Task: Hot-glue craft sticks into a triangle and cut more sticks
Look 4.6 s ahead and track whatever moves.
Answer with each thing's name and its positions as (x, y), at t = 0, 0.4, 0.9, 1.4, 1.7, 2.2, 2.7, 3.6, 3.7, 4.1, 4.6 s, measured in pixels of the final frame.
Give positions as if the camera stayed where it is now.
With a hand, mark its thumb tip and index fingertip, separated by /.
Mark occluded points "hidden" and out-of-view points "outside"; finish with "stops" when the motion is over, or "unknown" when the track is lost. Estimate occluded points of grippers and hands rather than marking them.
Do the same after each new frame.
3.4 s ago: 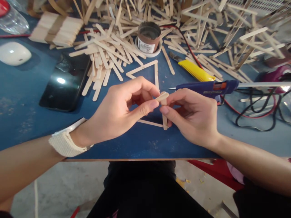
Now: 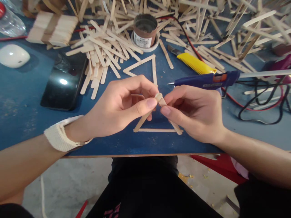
craft stick triangle: (158, 119) (153, 118) (167, 114) (167, 115) (167, 113) (162, 121) (156, 118) (161, 123) stops
left hand: (171, 108)/(159, 106) (170, 130)/(172, 129) (167, 140)/(170, 134) (165, 135)/(168, 131) (165, 132)/(170, 131) (165, 111)/(158, 93) (161, 103)/(159, 95) (168, 115)/(161, 106) (167, 115)/(161, 107) (164, 112)/(160, 108) (162, 108)/(160, 109)
right hand: (154, 119)/(160, 110) (160, 122)/(164, 120) (168, 120)/(165, 125) (168, 120)/(164, 122) (168, 120)/(165, 123) (158, 112)/(162, 105) (163, 110)/(163, 107) (159, 114)/(162, 115) stops

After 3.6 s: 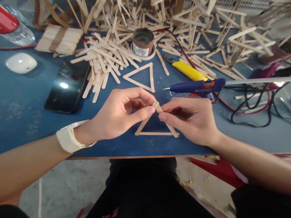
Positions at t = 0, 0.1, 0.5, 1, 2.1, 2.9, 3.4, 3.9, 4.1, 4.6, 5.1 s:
craft stick triangle: (157, 125) (157, 125) (156, 125) (155, 126) (156, 128) (150, 107) (147, 101) (148, 100) (150, 98) (153, 99) (152, 109)
left hand: (163, 118)/(157, 109) (163, 117)/(157, 110) (160, 115)/(156, 111) (158, 111)/(156, 112) (158, 111)/(156, 113) (148, 88)/(143, 89) (144, 81)/(137, 85) (144, 79)/(136, 82) (144, 76)/(135, 81) (140, 82)/(136, 84) (150, 95)/(143, 94)
right hand: (156, 117)/(158, 118) (155, 118)/(158, 118) (154, 119)/(157, 118) (155, 119)/(157, 119) (151, 125)/(158, 121) (165, 111)/(165, 112) (164, 111)/(172, 113) (167, 107)/(175, 111) (169, 112)/(176, 110) (173, 103)/(181, 110) (163, 123)/(177, 122)

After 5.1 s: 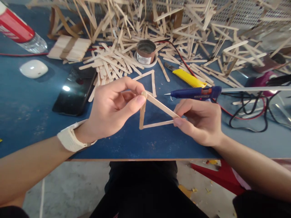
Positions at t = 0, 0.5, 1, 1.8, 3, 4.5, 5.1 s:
craft stick triangle: (155, 113) (154, 114) (154, 115) (153, 114) (176, 84) (171, 63) (171, 68)
craft stick triangle: (146, 82) (146, 82) (146, 82) (146, 82) (147, 89) (169, 61) (171, 63)
left hand: (154, 100)/(147, 99) (151, 98)/(148, 102) (155, 100)/(146, 103) (157, 96)/(147, 105) (133, 89)/(133, 90) (141, 90)/(144, 76) (146, 89)/(147, 82)
right hand: (165, 126)/(178, 125) (164, 124)/(177, 126) (164, 125)/(178, 125) (162, 127)/(176, 126) (187, 101)/(188, 108) (181, 90)/(190, 91) (184, 91)/(192, 90)

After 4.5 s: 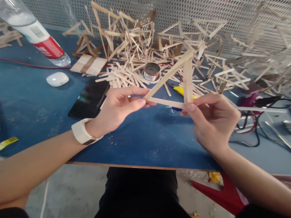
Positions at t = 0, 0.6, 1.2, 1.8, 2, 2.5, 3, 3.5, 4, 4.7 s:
craft stick triangle: (175, 85) (174, 89) (175, 90) (173, 91) (172, 92) (174, 99) (169, 105) (157, 110) (151, 115) (148, 119)
craft stick triangle: (174, 85) (174, 88) (174, 90) (172, 91) (171, 91) (171, 96) (146, 89) (150, 97) stops
left hand: (151, 103)/(154, 92) (156, 102)/(157, 97) (155, 104)/(155, 99) (157, 106)/(153, 98) (156, 106)/(152, 98) (153, 105)/(151, 102) (138, 90)/(139, 87) (141, 94)/(141, 94) (146, 102)/(146, 103) (144, 95)/(147, 100)
right hand: (182, 105)/(190, 106) (185, 106)/(191, 106) (189, 107)/(192, 106) (189, 107)/(191, 107) (188, 107)/(190, 107) (184, 109)/(184, 109) (181, 114)/(181, 118) (170, 117)/(170, 120) (162, 123)/(162, 124) (158, 127)/(158, 128)

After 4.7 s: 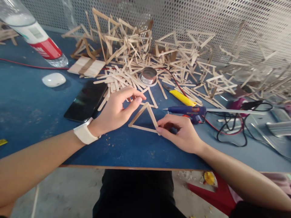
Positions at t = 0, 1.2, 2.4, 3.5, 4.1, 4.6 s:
craft stick triangle: (145, 121) (145, 93) (147, 99) stops
blue hot glue gun: (189, 111) (189, 111) (189, 111) (189, 111) (203, 109) (204, 109)
left hand: (142, 98)/(145, 102) (133, 93)/(125, 103) (138, 104)/(133, 103) (138, 101)/(138, 100) (133, 99)/(135, 94) (124, 95)/(131, 96)
right hand: (155, 128)/(155, 129) (159, 125)/(158, 116) (153, 135)/(152, 136) (194, 121)/(197, 117) (199, 114)/(209, 120) (201, 126)/(214, 135)

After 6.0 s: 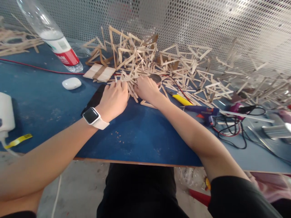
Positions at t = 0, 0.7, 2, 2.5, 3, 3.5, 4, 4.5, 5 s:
wooden craft stick: hidden hidden (167, 94) (156, 101) (155, 102) (164, 103) (165, 105) (162, 108) (162, 106)
wooden craft stick: hidden hidden (145, 84) (119, 81) (119, 81) (121, 67) (160, 104) (159, 107) (160, 103)
left hand: (126, 94)/(125, 90) (127, 92)/(128, 88) (137, 76)/(136, 80) (117, 84)/(119, 78) (119, 81)/(116, 84) (124, 74)/(118, 76) (166, 114)/(156, 113) (160, 115)/(158, 117) (158, 114)/(151, 119)

